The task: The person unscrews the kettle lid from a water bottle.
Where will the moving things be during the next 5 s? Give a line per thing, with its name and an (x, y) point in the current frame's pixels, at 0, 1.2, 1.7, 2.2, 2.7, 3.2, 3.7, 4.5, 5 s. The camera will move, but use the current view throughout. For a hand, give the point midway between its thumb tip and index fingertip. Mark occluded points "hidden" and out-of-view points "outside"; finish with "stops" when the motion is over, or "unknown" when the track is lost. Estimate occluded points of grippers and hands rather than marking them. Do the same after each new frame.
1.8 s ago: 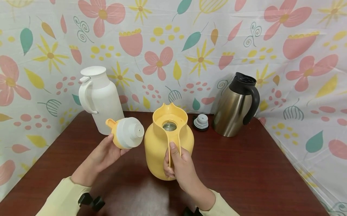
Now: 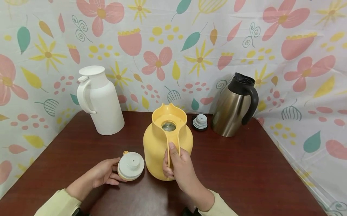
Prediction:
yellow thermos jug: (168, 145) (168, 144) (169, 144) (169, 144) (168, 143) (169, 142) (169, 137) (169, 132) (169, 126)
yellow and white stopper lid: (131, 166) (130, 165) (130, 165) (130, 165) (130, 165) (130, 163) (131, 158) (134, 150) (137, 144)
left hand: (129, 161) (130, 167) (130, 167) (131, 168) (131, 168) (131, 166) (133, 161) (136, 152) (140, 146)
right hand: (173, 153) (173, 153) (173, 155) (170, 158) (169, 157) (170, 155) (171, 147) (171, 138) (170, 129)

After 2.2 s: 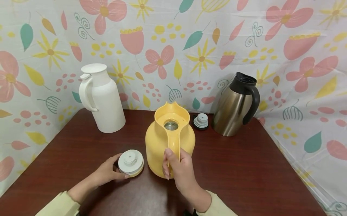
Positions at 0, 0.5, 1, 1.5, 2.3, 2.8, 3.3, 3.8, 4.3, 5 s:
yellow thermos jug: (170, 142) (170, 142) (170, 140) (170, 135) (171, 130) (170, 125) (171, 118) (171, 113) (171, 108) (171, 105)
yellow and white stopper lid: (131, 163) (131, 163) (131, 161) (133, 156) (135, 148) (138, 142) (141, 135) (142, 126) (143, 120) (144, 118)
left hand: (132, 166) (132, 166) (133, 164) (134, 159) (137, 150) (141, 144) (144, 137) (144, 128) (146, 123) (147, 120)
right hand: (171, 156) (170, 155) (172, 154) (172, 146) (173, 137) (172, 128) (173, 119) (173, 111) (170, 104) (172, 100)

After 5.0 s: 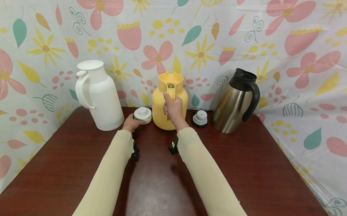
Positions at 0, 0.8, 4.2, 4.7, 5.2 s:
left hand: (146, 118) (145, 117) (92, 85) (91, 89) (93, 93)
right hand: (171, 98) (169, 100) (115, 91) (116, 93) (120, 96)

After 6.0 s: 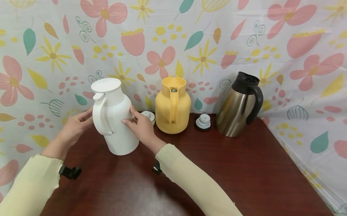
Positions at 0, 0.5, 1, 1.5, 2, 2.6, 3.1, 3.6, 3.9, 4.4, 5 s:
white thermos jug: (115, 119) (124, 129) (133, 134) (143, 138) (152, 141) (162, 142) (169, 142) stops
white lid with lever: (106, 85) (116, 94) (127, 99) (139, 102) (149, 105) (162, 106) (171, 106) stops
left hand: (103, 111) (112, 121) (121, 129) (130, 133) (140, 136) (151, 137) (158, 137) (159, 134) stops
right hand: (132, 113) (143, 122) (153, 128) (163, 131) (173, 135) (184, 137) (191, 137) (196, 138) (196, 142) (173, 143) (171, 147)

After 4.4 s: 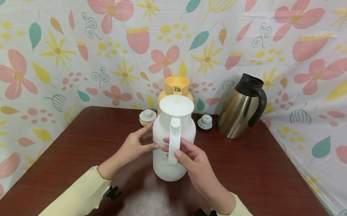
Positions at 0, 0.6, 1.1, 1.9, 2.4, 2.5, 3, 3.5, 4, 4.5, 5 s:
left hand: (163, 132) (163, 132) (164, 131) (167, 107) (184, 103) (185, 104) (187, 108) (189, 108) (188, 104) (180, 93) (186, 105)

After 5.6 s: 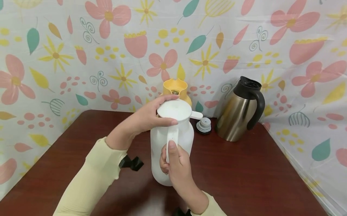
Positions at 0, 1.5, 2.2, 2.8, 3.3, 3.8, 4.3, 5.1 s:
left hand: (183, 108) (181, 101) (185, 106) (181, 104) (163, 86) (182, 105) (182, 108) (171, 97)

